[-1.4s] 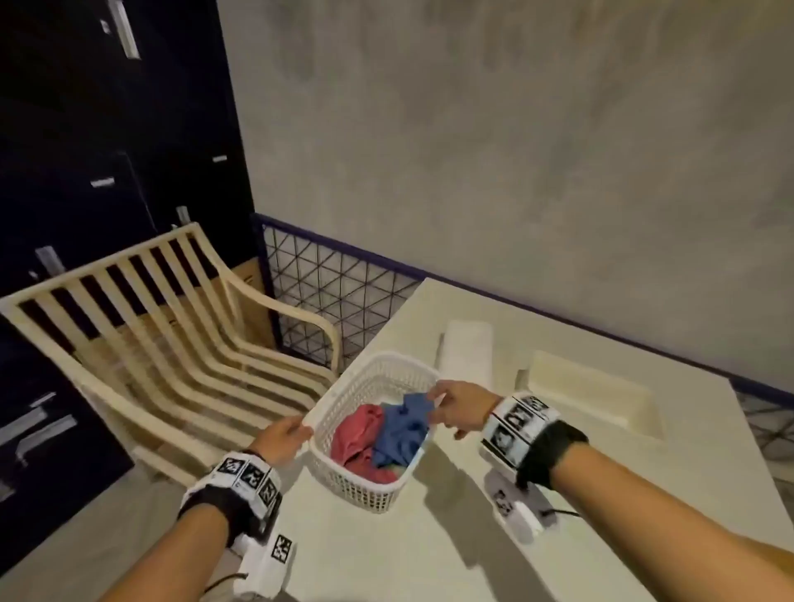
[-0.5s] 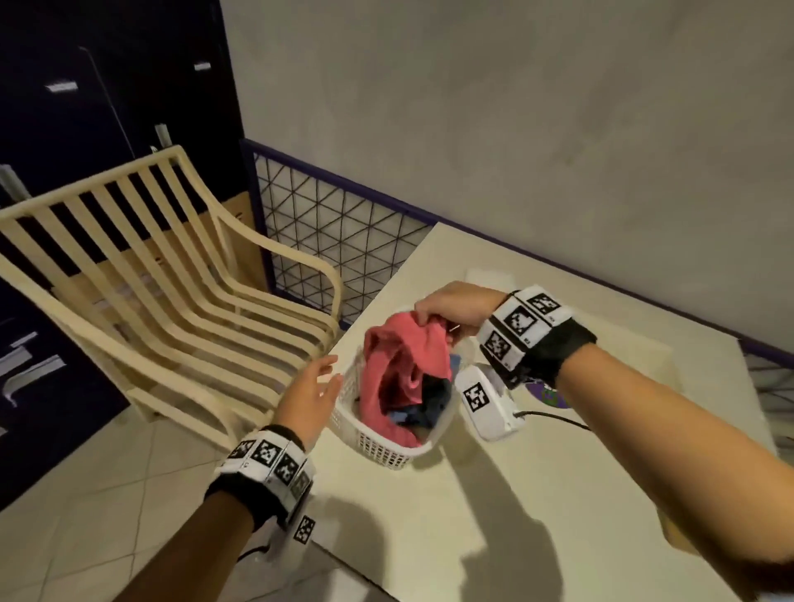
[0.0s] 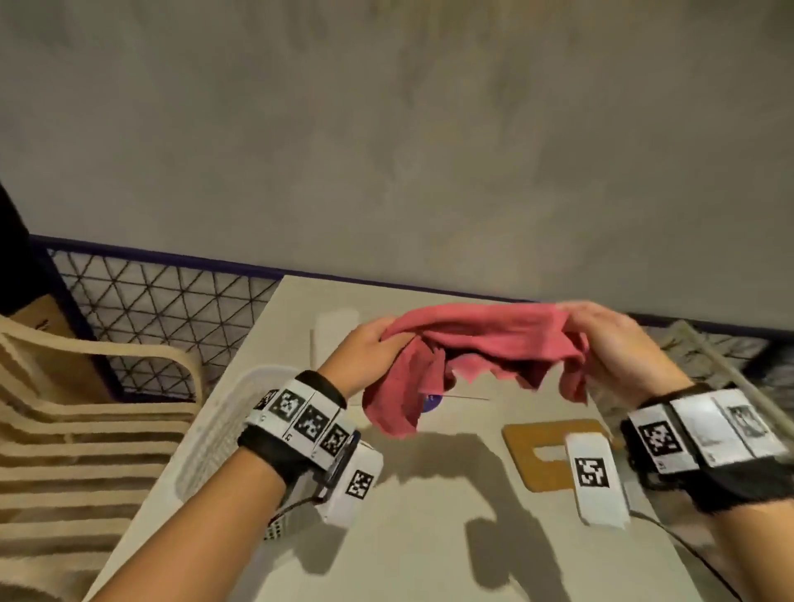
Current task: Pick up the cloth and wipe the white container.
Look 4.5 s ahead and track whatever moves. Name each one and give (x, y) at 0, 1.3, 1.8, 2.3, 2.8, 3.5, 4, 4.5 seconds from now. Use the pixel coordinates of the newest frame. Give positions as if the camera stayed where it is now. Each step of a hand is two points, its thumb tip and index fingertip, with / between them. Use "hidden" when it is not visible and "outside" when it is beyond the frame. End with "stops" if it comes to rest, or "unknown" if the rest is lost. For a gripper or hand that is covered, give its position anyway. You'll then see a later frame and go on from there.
pinkish-red cloth: (478, 344) (563, 441) (528, 379) (469, 345) (460, 361) (451, 350) (447, 310) (435, 340)
white rectangular container: hidden (452, 357) (478, 350) (472, 335) (479, 320) (467, 308) (468, 297) (444, 290)
left hand: (414, 330)/(428, 327) (438, 364)/(436, 359) (448, 341)/(453, 349) (446, 344)/(458, 348) (450, 326)/(462, 334) (439, 319)/(454, 321) (433, 309)/(450, 315) (413, 299)/(432, 300)
right hand: (554, 323)/(534, 321) (575, 417)/(573, 405) (534, 355)/(544, 332) (476, 358)/(465, 349) (482, 372)/(454, 354) (476, 371)/(451, 352) (453, 324)/(439, 305) (453, 341)/(431, 334)

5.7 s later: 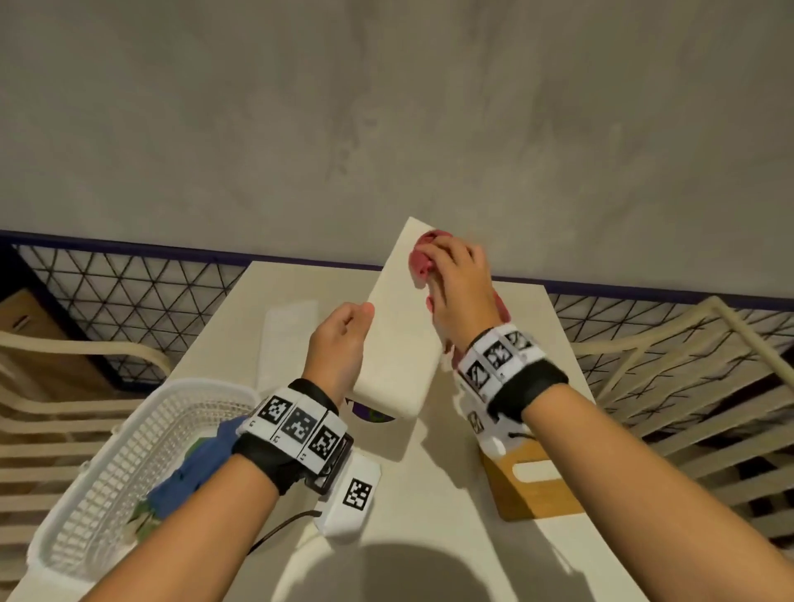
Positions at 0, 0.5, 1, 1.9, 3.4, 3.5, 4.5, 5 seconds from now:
pinkish-red cloth: (424, 257) (466, 341) (409, 258) (521, 354) (416, 272) (440, 284) (411, 273) (439, 307)
white rectangular container: (404, 323) (399, 275) (407, 325) (449, 346) (411, 337) (406, 328) (397, 330) (396, 317)
left hand: (368, 302)/(375, 325) (357, 277)/(371, 289) (372, 293)/(361, 324) (411, 326)/(407, 360) (456, 381)/(448, 343) (446, 379)/(446, 340) (425, 349)/(425, 306) (420, 329)/(413, 284)
right hand: (434, 286)/(419, 252) (380, 354)/(355, 333) (418, 277)/(404, 240) (521, 265)/(516, 277) (422, 260)/(399, 244) (440, 252)/(422, 234) (417, 279)/(396, 260) (452, 310)/(415, 289)

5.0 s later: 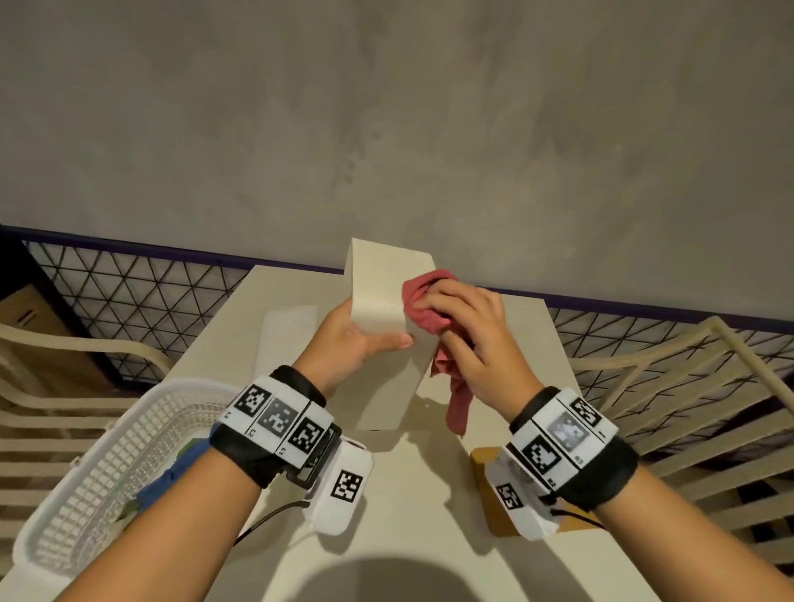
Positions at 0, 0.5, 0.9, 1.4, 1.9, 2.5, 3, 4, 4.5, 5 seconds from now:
pinkish-red cloth: (432, 317) (459, 364) (443, 380) (403, 304) (440, 365) (419, 365) (432, 388) (447, 329) (447, 346) (427, 284)
white rectangular container: (390, 325) (406, 331) (391, 355) (387, 345) (378, 328) (385, 338) (382, 323) (410, 316) (425, 316) (418, 350)
left hand: (413, 338)/(408, 293) (421, 351)/(426, 309) (387, 319)/(404, 317) (415, 370)/(415, 299) (403, 377)/(427, 322) (420, 383)/(426, 354) (445, 391)/(423, 366) (381, 301)/(410, 303) (373, 302)/(403, 320) (385, 315)/(394, 352)
right hand: (444, 320)/(409, 297) (457, 269)/(451, 252) (441, 318)/(448, 282) (411, 326)/(390, 284) (437, 277)/(422, 259) (412, 356)/(389, 319) (416, 323)/(399, 291) (425, 350)/(434, 310) (390, 396)/(382, 348) (432, 300)/(417, 257)

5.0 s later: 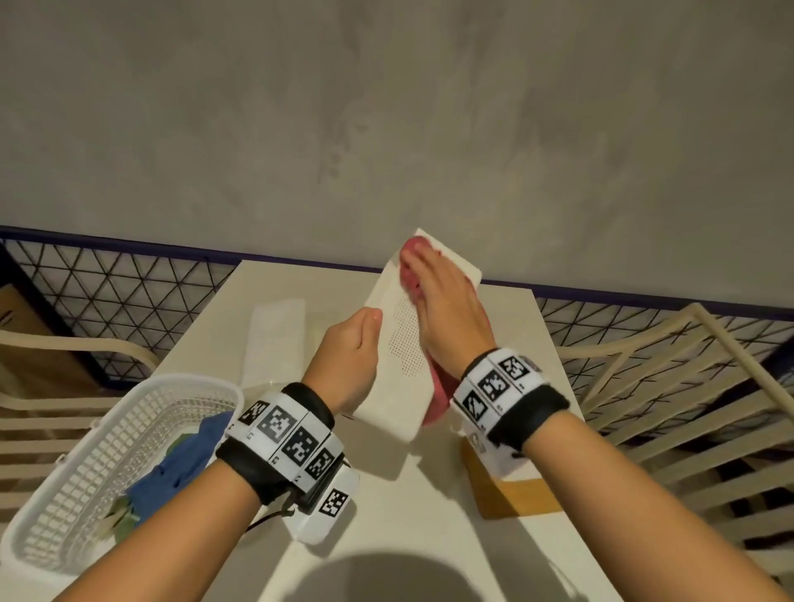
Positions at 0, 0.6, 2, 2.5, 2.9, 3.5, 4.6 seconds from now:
pinkish-red cloth: (413, 273) (461, 313) (421, 363) (432, 391) (424, 411) (417, 388) (404, 354)
white rectangular container: (404, 338) (431, 265) (386, 303) (377, 394) (383, 341) (370, 325) (399, 334)
left hand: (371, 304)/(380, 340) (362, 308)/(368, 342) (397, 318)/(395, 268) (379, 361)/(393, 330) (415, 383)/(420, 370) (405, 377)/(398, 397) (376, 298)/(394, 303)
right hand: (418, 289)/(403, 247) (379, 306)/(360, 271) (428, 285)/(442, 257) (439, 319)/(459, 289) (441, 328)/(425, 312) (409, 328)/(395, 294) (391, 354)/(379, 323)

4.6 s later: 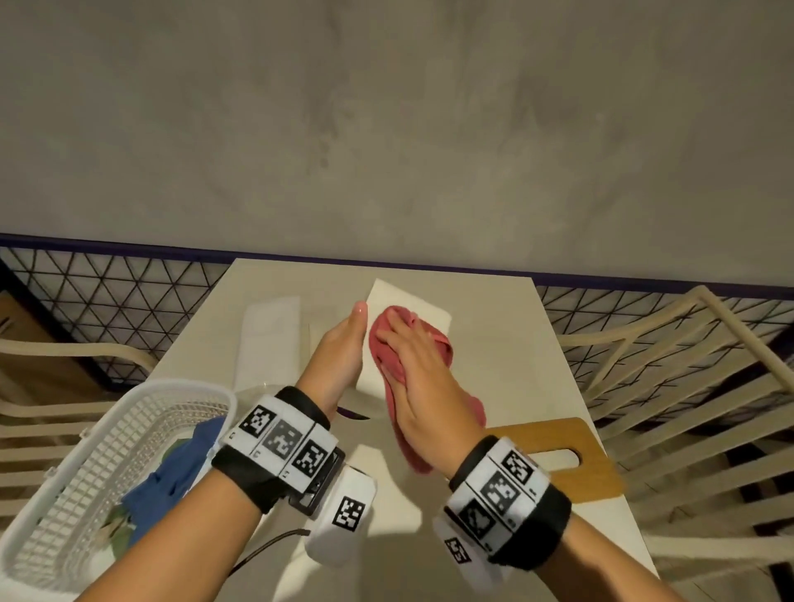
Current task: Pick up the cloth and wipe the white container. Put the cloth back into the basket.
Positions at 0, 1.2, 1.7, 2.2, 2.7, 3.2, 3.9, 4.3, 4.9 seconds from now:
pinkish-red cloth: (395, 354) (412, 353) (430, 349) (422, 376) (491, 384) (547, 411) (455, 377) (149, 440) (142, 501)
white rectangular container: (391, 333) (359, 336) (367, 292) (385, 293) (390, 327) (381, 357) stops
left hand: (363, 296)/(384, 300) (350, 277)/(362, 294) (325, 243)/(350, 248) (352, 263)/(359, 259) (433, 326)/(414, 305) (450, 380)/(438, 364) (466, 393)/(442, 363) (102, 449)/(99, 430) (135, 392)/(144, 384)
right hand: (380, 355)/(368, 322) (387, 250)/(375, 248) (430, 243)/(420, 228) (419, 307)/(399, 300) (494, 329)/(486, 328) (547, 377)/(542, 349) (463, 345)/(463, 310) (176, 425)/(178, 388) (239, 346)/(257, 334)

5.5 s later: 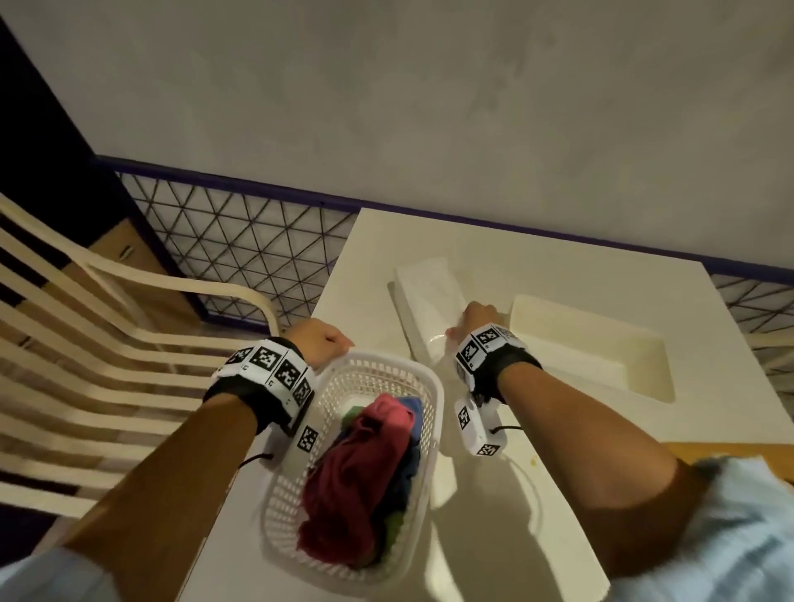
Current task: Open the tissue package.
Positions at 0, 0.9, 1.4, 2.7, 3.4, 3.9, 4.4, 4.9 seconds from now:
plastic-wrapped tissue package: (429, 308) (683, 555) (648, 518) (642, 591) (636, 597) (634, 576) (668, 585) (675, 592)
left hand: (346, 346)/(350, 347) outside/(679, 431) outside/(656, 434) outside/(623, 491) outside/(621, 479) (638, 589)/(632, 477) outside/(629, 449) outside/(632, 467)
right hand: (449, 329)/(467, 320) (632, 458)/(638, 472) (622, 446)/(612, 433) (632, 533)/(634, 521) (616, 537)/(610, 524) (692, 532)/(675, 516) (741, 557)/(745, 560) outside/(713, 593)

